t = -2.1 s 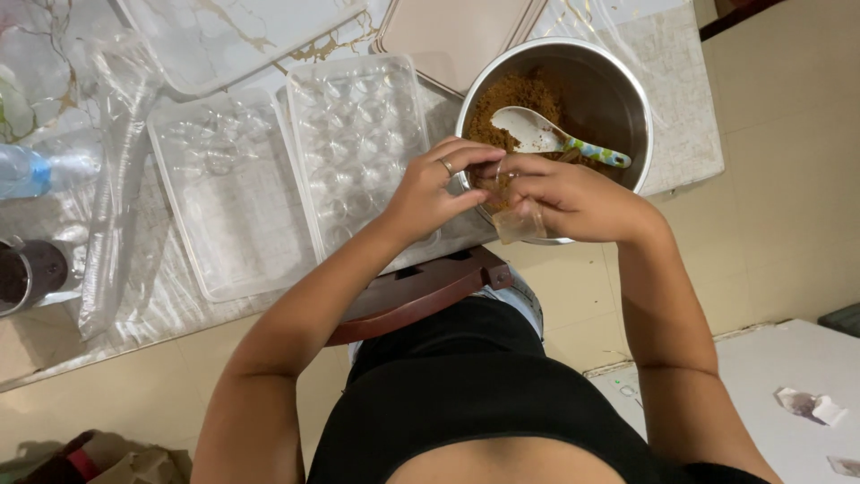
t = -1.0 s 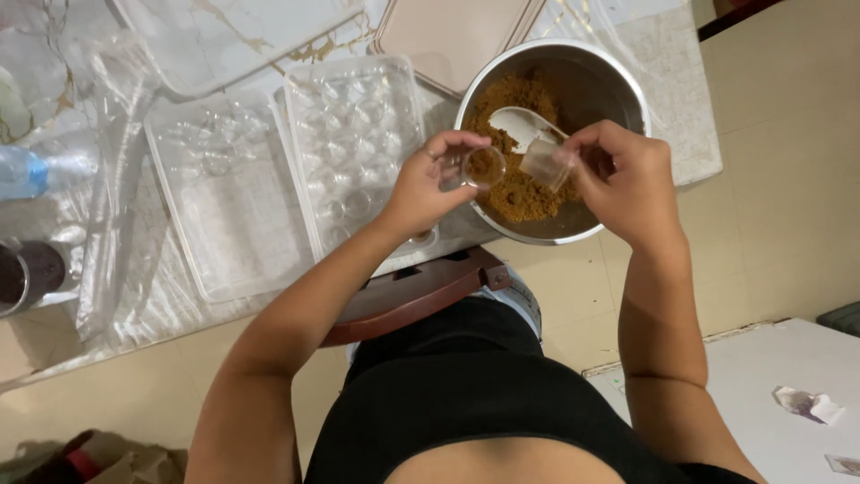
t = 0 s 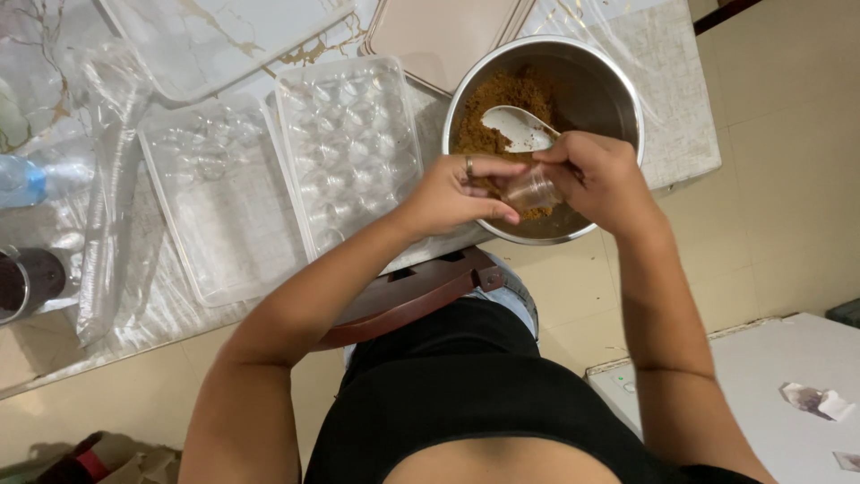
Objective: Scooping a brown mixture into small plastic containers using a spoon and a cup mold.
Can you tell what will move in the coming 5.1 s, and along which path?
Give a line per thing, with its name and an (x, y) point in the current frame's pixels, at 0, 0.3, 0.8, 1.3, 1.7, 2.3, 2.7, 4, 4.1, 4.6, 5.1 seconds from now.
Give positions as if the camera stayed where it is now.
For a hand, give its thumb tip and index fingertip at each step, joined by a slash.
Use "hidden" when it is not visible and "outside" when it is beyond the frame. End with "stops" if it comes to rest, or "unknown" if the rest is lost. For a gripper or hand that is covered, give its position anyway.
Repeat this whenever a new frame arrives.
clear plastic cup mold: (533, 187) (550, 176) (506, 170) (499, 176) (532, 159) (573, 158) (558, 163) (503, 150) stops
small clear plastic cup: (500, 188) (504, 177) (481, 169) (479, 170) (421, 181) (350, 241) (358, 239) (352, 243) stops
left hand: (512, 215)/(524, 168) (526, 207)/(530, 160) (504, 180)/(507, 141) (482, 182)/(491, 150) (432, 205)/(435, 150) (349, 253)/(370, 232) (352, 248)/(374, 231) (319, 270)/(347, 231) (313, 260)/(338, 236) (316, 241)/(333, 232) (323, 246)/(324, 241)
right hand: (548, 161)/(552, 153) (552, 163)/(555, 153) (507, 155)/(525, 154) (511, 158)/(523, 152) (540, 153)/(552, 158) (588, 154)/(597, 160) (576, 154)/(586, 159) (497, 429)/(491, 403) (570, 380)/(566, 364) (563, 177)/(551, 168) (569, 186)/(566, 175)

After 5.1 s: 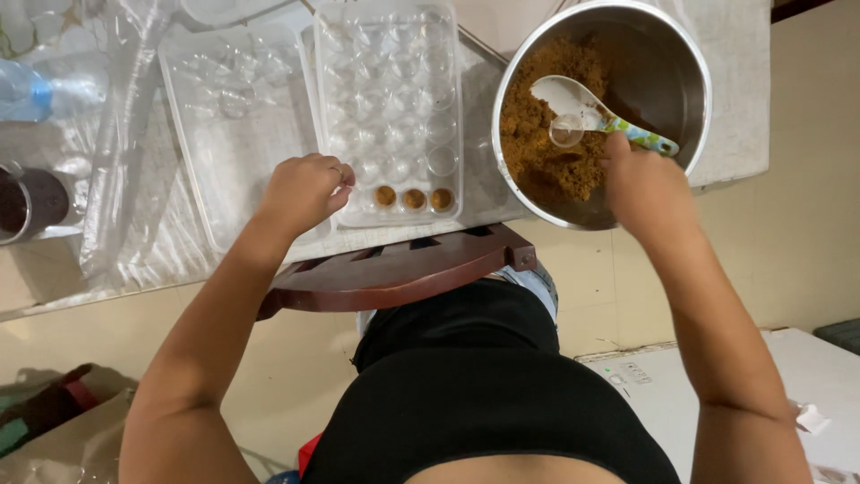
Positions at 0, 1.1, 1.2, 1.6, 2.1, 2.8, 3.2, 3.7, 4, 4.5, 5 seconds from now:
small gold spoon: hidden hidden hidden (586, 152) (591, 152) (591, 153) (629, 138) (549, 148) (546, 149) (616, 129) (647, 108)
small clear plastic cup: hidden (492, 142) (491, 136) (501, 127) (509, 127) (512, 128) (522, 125) (486, 100) (487, 100) (532, 122) (544, 120)
left hand: (344, 192)/(346, 187) (491, 124)/(522, 105) (481, 119)/(513, 96) (504, 158)/(517, 58) (511, 159)/(522, 65) (510, 157)/(516, 84) (513, 158)/(529, 100) (488, 130)/(493, 64) (487, 132)/(494, 66) (524, 147)/(559, 66) (543, 151)/(549, 53)
right hand: (619, 162)/(617, 149) (614, 154)/(620, 156) (611, 151)/(618, 156) (591, 158)/(599, 161) (602, 155)/(610, 154) (614, 156)/(608, 161) (662, 147)/(651, 152) (560, 155)/(564, 153) (559, 154)/(558, 160) (647, 140)/(636, 153) (688, 138)/(691, 129)

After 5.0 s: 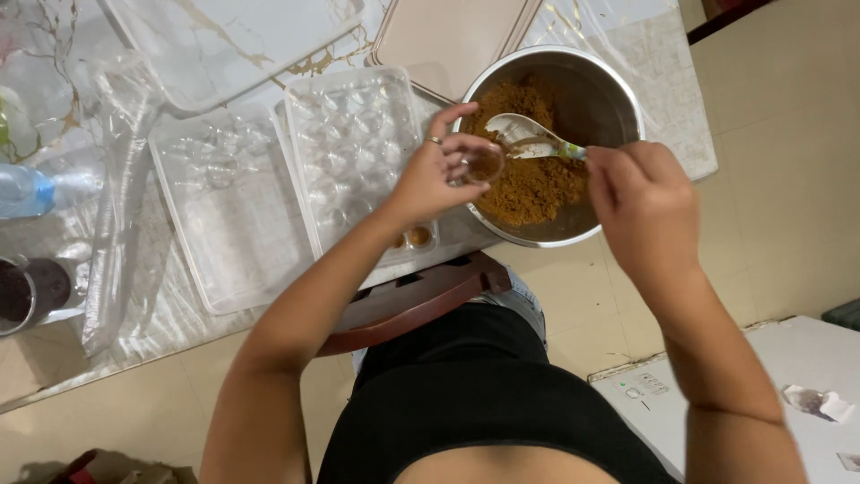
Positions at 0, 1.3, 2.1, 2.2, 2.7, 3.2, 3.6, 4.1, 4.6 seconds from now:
clear plastic cup mold: hidden (492, 173) (533, 169) (554, 162) (509, 185) (511, 183) (521, 183) (509, 154) (509, 154)
small gold spoon: (548, 144) hidden (534, 206) (534, 206) hidden hidden hidden (542, 197) (530, 194)
small clear plastic cup: (481, 163) (473, 180) (467, 185) (407, 196) (329, 247) stops
left hand: (486, 189)/(474, 108) (490, 202)/(491, 136) (459, 204)/(457, 145) (415, 213)/(417, 153) (320, 270)/(331, 252) (332, 281)/(337, 246) (338, 274)/(340, 237) (318, 226)/(319, 208) (311, 223)/(331, 211)
right hand: (594, 162)/(595, 155) (507, 192)/(497, 183) (543, 183)/(529, 180) (580, 177)/(560, 170) (528, 182)/(531, 177) (533, 177)/(539, 175) (538, 178)/(544, 174) (554, 210)/(570, 196) (539, 196)/(537, 194)

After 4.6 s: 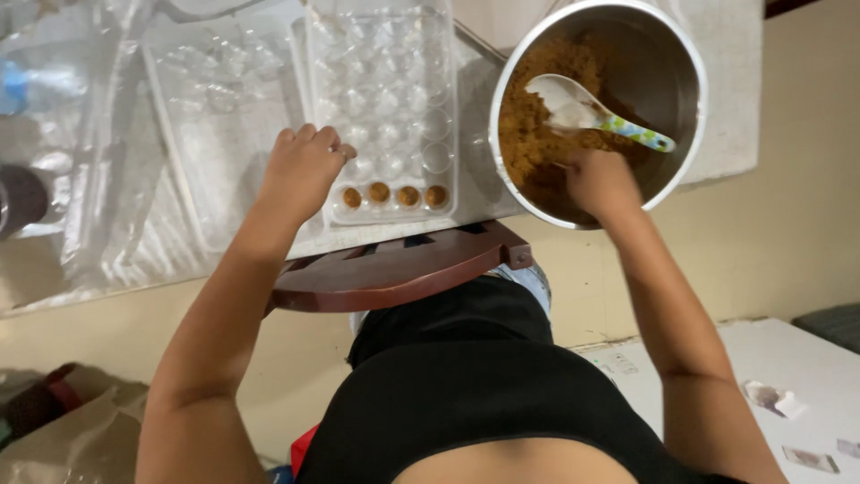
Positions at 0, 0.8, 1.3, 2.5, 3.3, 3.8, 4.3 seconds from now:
small gold spoon: (562, 165) (575, 157) (584, 151) (617, 138) (617, 142) (622, 153) hidden
small clear plastic cup: hidden hidden hidden (563, 139) (531, 142) (534, 145) (524, 131)
left hand: (323, 166)/(347, 155) (318, 163)/(339, 152) (328, 189)/(332, 153) (560, 169)/(556, 124) (530, 170)/(539, 125) (535, 172)/(547, 126) (522, 159)/(528, 102)
right hand: (571, 169)/(568, 166) (615, 154)/(616, 155) (602, 150)/(599, 150) (645, 149)/(645, 138) (639, 168)/(641, 156) (636, 169)/(639, 166) (565, 132)/(574, 105)

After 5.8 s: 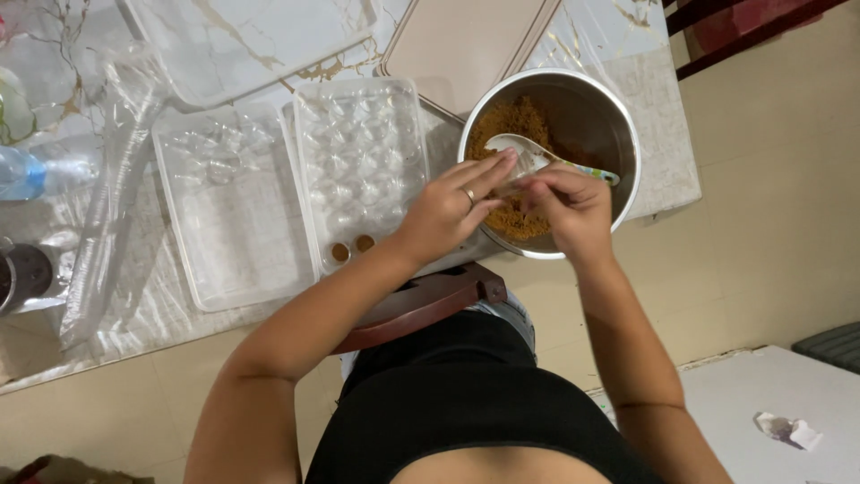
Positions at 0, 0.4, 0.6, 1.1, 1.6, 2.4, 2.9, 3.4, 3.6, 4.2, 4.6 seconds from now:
clear plastic cup mold: (524, 177) (508, 169) (524, 165) (518, 198) (511, 177) (526, 184) stops
small clear plastic cup: (494, 192) (483, 185) (497, 176) (488, 208) (449, 186) (320, 217) (333, 224) stops
left hand: (499, 210)/(513, 155) (504, 202)/(514, 155) (499, 198)/(508, 151) (497, 223)/(510, 181) (449, 210)/(459, 146) (312, 237)/(326, 209) (318, 242)/(331, 206) (319, 226)/(323, 206) (328, 217)/(331, 199) (354, 213)/(347, 210) (343, 212)/(335, 205)
right hand: (527, 190)/(520, 186) (523, 184)/(514, 184) (538, 180)/(529, 175) (527, 218)/(524, 203) (523, 196)/(511, 191) (523, 203)/(531, 172) (536, 200)/(543, 177) (555, 212)/(559, 197) (579, 195)/(574, 192) (575, 198)/(579, 196) (564, 209)/(573, 203)

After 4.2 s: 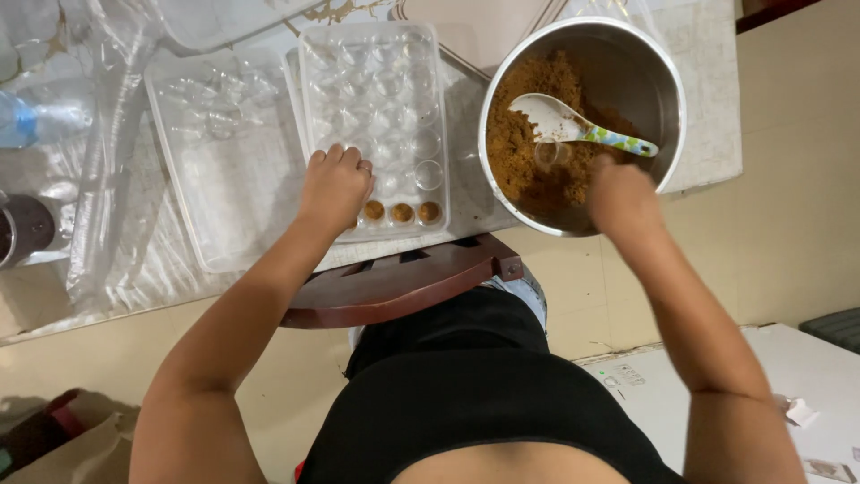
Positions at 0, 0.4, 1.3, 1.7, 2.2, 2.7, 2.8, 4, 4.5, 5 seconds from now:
clear plastic cup mold: (551, 153) (551, 153) (551, 153) (551, 153) (551, 153) (551, 153) (551, 153) (566, 162) (563, 160) (588, 171)
small gold spoon: hidden hidden (567, 184) (580, 173) (600, 158) (608, 178) (610, 176) (631, 159) hidden hidden
small clear plastic cup: hidden hidden (429, 170) (458, 156) (550, 155) (535, 150) (531, 148) hidden (537, 166) (381, 163)
left hand: (368, 179)/(361, 175) (356, 177)/(348, 170) (421, 135)/(423, 149) (464, 170)/(472, 121) (542, 179)/(547, 95) (532, 173)/(543, 98) (525, 171)/(537, 95) (540, 187)/(577, 164) (554, 190)/(555, 113) (389, 180)/(396, 138)
right hand: (606, 173)/(611, 171) (595, 185)/(605, 179) (580, 185)/(585, 179) (606, 180)/(606, 175) (626, 179)/(636, 169) (635, 193)/(637, 190) (604, 201)/(612, 195) (556, 180)/(559, 150) (586, 161)/(573, 139) (605, 164)/(597, 157)

